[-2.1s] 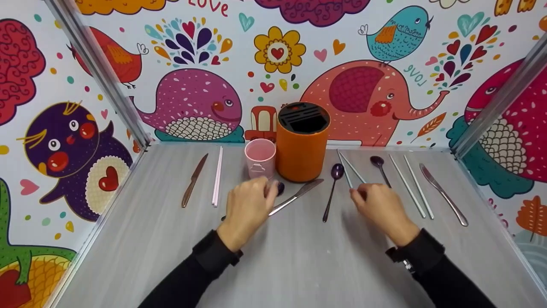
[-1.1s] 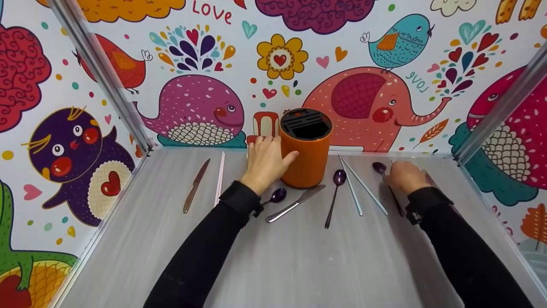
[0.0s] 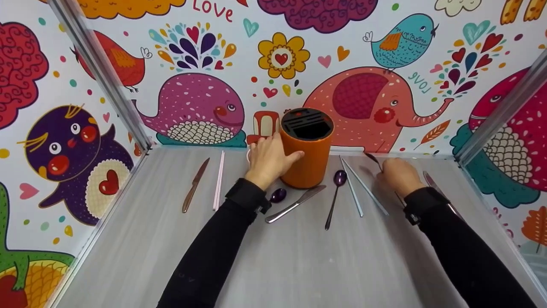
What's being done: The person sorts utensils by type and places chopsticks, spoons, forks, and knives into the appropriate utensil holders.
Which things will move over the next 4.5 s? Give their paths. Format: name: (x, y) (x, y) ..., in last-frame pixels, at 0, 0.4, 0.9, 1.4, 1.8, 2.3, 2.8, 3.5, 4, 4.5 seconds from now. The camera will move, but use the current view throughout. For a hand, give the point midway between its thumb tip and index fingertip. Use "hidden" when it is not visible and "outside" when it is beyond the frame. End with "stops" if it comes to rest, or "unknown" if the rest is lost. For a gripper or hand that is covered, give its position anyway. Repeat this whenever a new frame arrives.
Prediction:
dark purple long spoon: (381, 169) (369, 152) (354, 127) (335, 125) (317, 129) (306, 133) hidden hidden hidden hidden
right hand: (378, 173) (367, 158) (352, 134) (327, 133) (311, 138) (302, 139) (300, 144) (300, 146) (312, 142) (341, 135)

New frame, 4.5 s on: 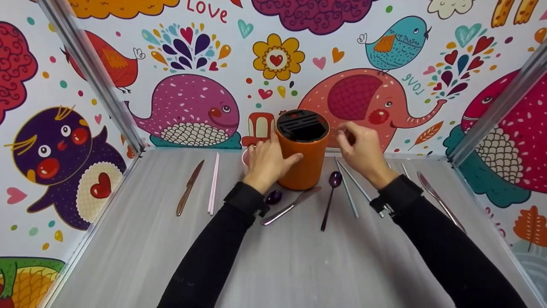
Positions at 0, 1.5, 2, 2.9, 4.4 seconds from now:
light blue chopstick: (361, 188) (354, 180) (358, 174) (361, 125) (328, 124)
right hand: (336, 137) (354, 182) (354, 175) (365, 119) (325, 129)

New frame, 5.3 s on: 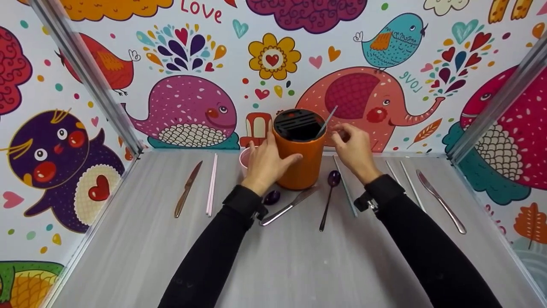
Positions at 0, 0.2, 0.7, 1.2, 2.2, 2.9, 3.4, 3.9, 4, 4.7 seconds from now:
light blue chopstick: (345, 187) (345, 187) (345, 187) (345, 187) (350, 167) (352, 133) (358, 113) (352, 111) (348, 113) (331, 120)
right hand: (332, 136) (337, 143) (342, 170) (345, 189) (348, 170) (349, 136) (360, 111) (348, 114) (344, 115) (329, 126)

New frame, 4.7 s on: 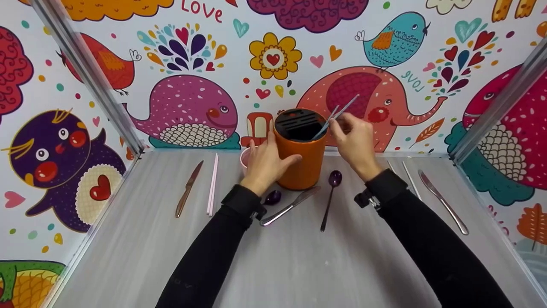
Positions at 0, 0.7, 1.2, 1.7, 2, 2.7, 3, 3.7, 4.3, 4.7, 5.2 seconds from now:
shiny purple long spoon: (329, 199) (329, 199) (329, 199) (329, 199) (329, 199) (329, 199) (330, 199) (338, 197) (342, 176) (341, 155) (339, 138)
right hand: (330, 126) (323, 133) (326, 135) (338, 145) (345, 155) (335, 192) (331, 200) (334, 196) (339, 173) (339, 154) (339, 138)

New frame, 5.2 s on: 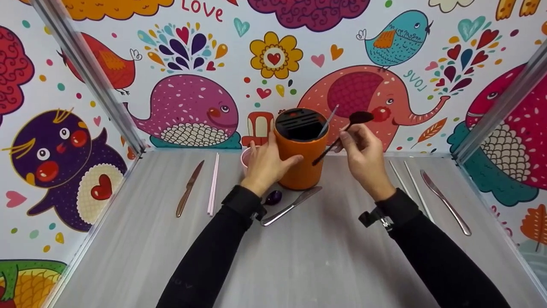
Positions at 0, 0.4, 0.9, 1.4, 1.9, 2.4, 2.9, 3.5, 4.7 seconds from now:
shiny purple long spoon: (340, 138) (339, 123) (316, 131) (304, 135) hidden hidden hidden hidden hidden
pale green chopstick: (404, 186) (404, 186) (404, 186) (404, 186) (404, 186) (404, 186) (404, 186) (404, 186) (373, 169)
right hand: (340, 138) (339, 126) (308, 139) (301, 142) (300, 145) (315, 148) (334, 164) (396, 183) (369, 173)

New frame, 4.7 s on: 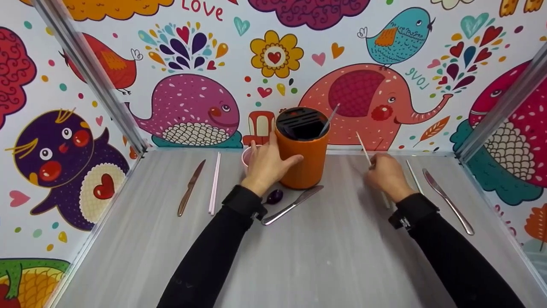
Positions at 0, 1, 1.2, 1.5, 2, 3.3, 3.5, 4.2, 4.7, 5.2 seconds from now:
pale green chopstick: (373, 169) (372, 116) (370, 112) (350, 116) (336, 119) (318, 126) stops
pale green chopstick: (419, 186) (419, 186) (419, 186) (419, 186) (419, 186) (419, 186) (419, 186) (416, 177) (415, 175) (412, 179)
right hand: (370, 172) (371, 119) (364, 116) (346, 121) (331, 128) (340, 150) (349, 153) (387, 176) (418, 189) (415, 193)

